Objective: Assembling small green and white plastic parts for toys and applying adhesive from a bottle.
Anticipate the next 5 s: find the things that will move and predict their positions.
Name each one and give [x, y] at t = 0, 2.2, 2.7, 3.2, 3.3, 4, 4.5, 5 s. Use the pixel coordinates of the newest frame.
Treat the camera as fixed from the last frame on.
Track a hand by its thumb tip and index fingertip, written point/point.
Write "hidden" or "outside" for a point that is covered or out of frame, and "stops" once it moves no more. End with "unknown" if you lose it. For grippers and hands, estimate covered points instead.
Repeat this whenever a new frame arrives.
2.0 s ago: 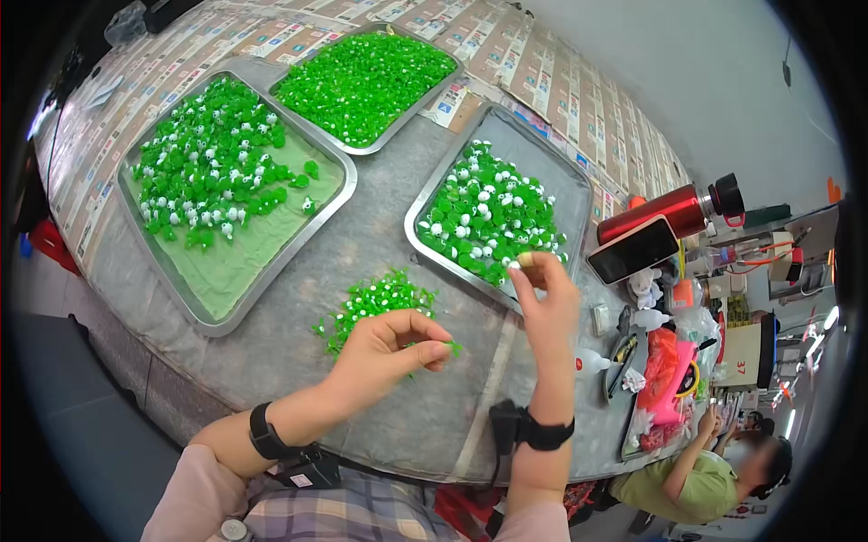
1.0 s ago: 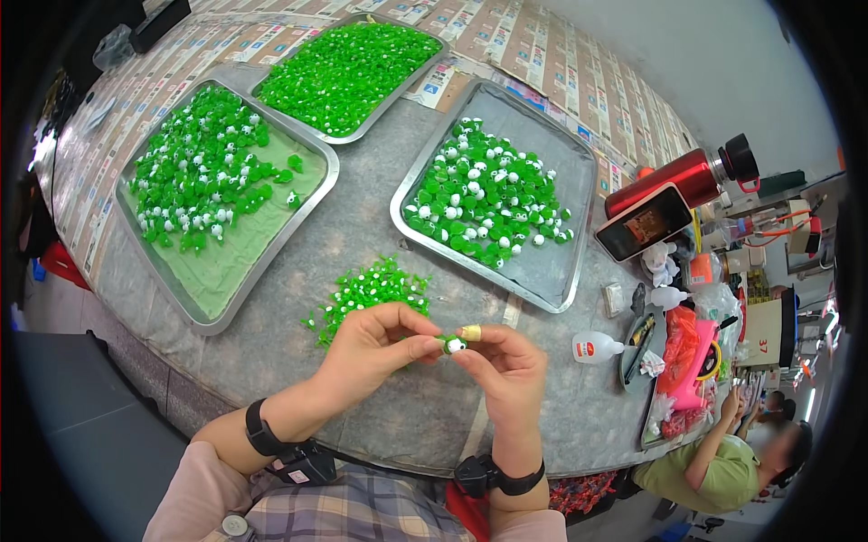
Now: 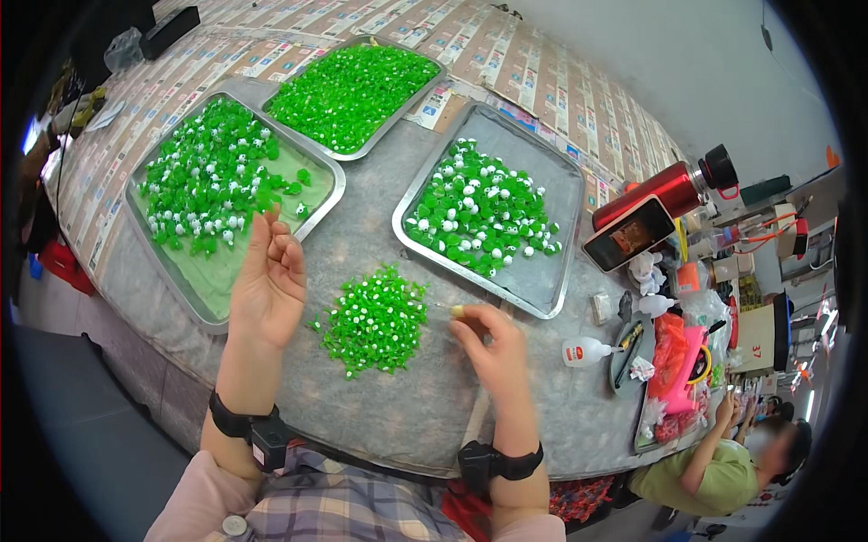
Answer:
small clear and white plastic case: [601, 308] [601, 308] [601, 308] [601, 308] [601, 308] [688, 288] [675, 288] [680, 288]
left hand: [261, 224]/[279, 211] [406, 315]/[423, 310] [408, 313]/[423, 310] [409, 314]/[423, 310] [407, 313]/[421, 309] [404, 314]/[417, 310] [405, 320]/[417, 317] [413, 325]/[422, 323]
right hand: [459, 325]/[461, 312] [594, 292]/[606, 272] [597, 293]/[615, 267] [596, 303]/[642, 277] [594, 303]/[639, 276] [672, 290]/[717, 278] [666, 293]/[699, 281] [663, 289]/[690, 281]

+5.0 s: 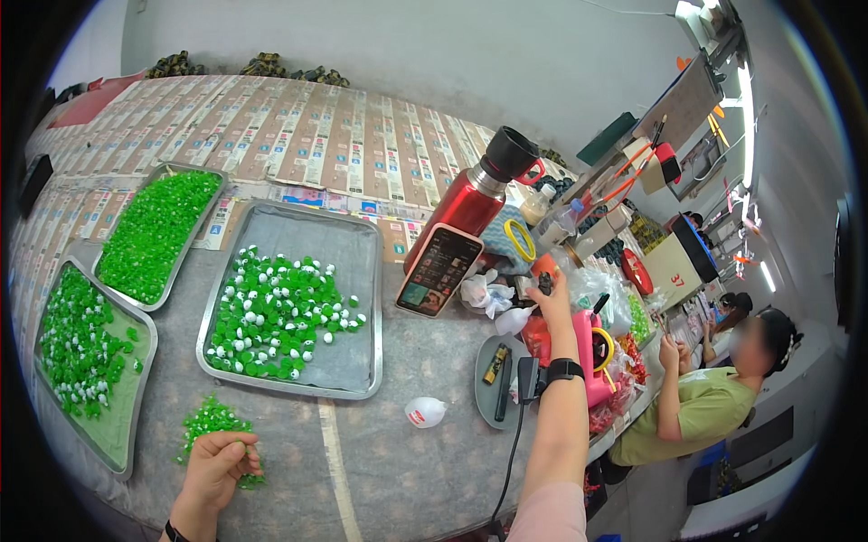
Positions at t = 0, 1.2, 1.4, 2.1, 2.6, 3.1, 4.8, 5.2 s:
small clear and white plastic case: [540, 285] [542, 284] [541, 287] [585, 277] [562, 297] [547, 320] hidden hidden
right hand: [524, 292]/[553, 269] [526, 295]/[554, 276] [523, 292]/[556, 277] [567, 282]/[601, 274] [549, 318]/[570, 288] [543, 331]/[563, 301] [425, 368]/[431, 332] [426, 363]/[431, 326]

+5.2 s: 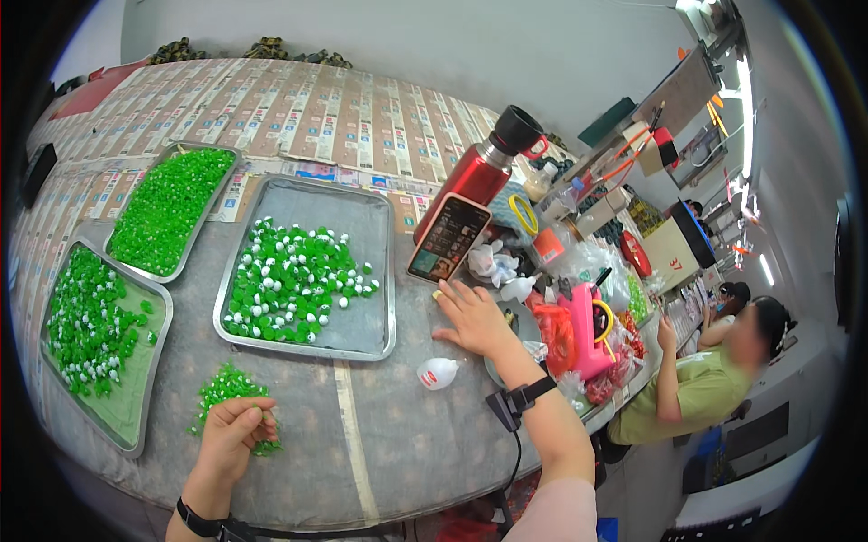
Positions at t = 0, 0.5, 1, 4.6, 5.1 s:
right hand: [438, 332]/[444, 296] [490, 280]/[491, 273] [526, 268]/[527, 263] [467, 291]/[468, 284] [466, 289]/[471, 285]

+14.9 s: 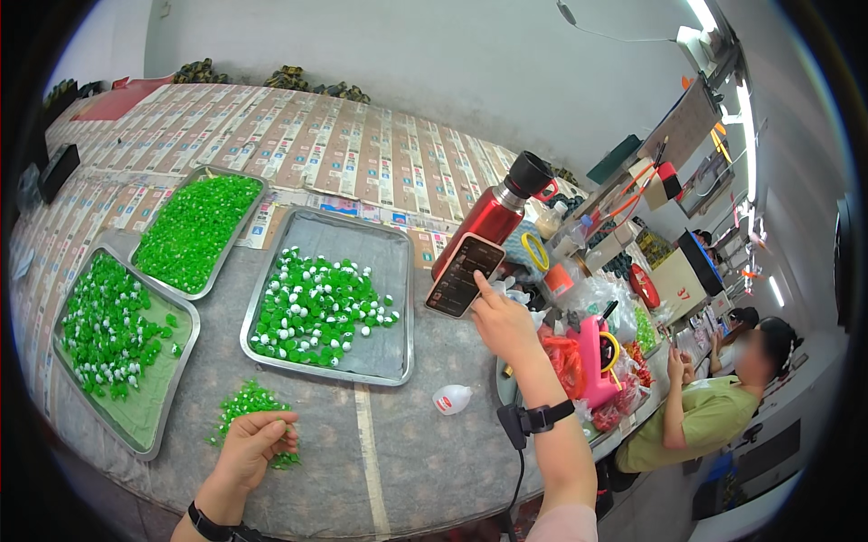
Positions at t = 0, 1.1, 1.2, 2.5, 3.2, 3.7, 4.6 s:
right hand: [480, 317]/[484, 312] [486, 327]/[486, 311] [483, 325]/[484, 310] [483, 325]/[484, 311] [462, 331]/[462, 326] [504, 321]/[508, 309] [458, 412]/[484, 374]

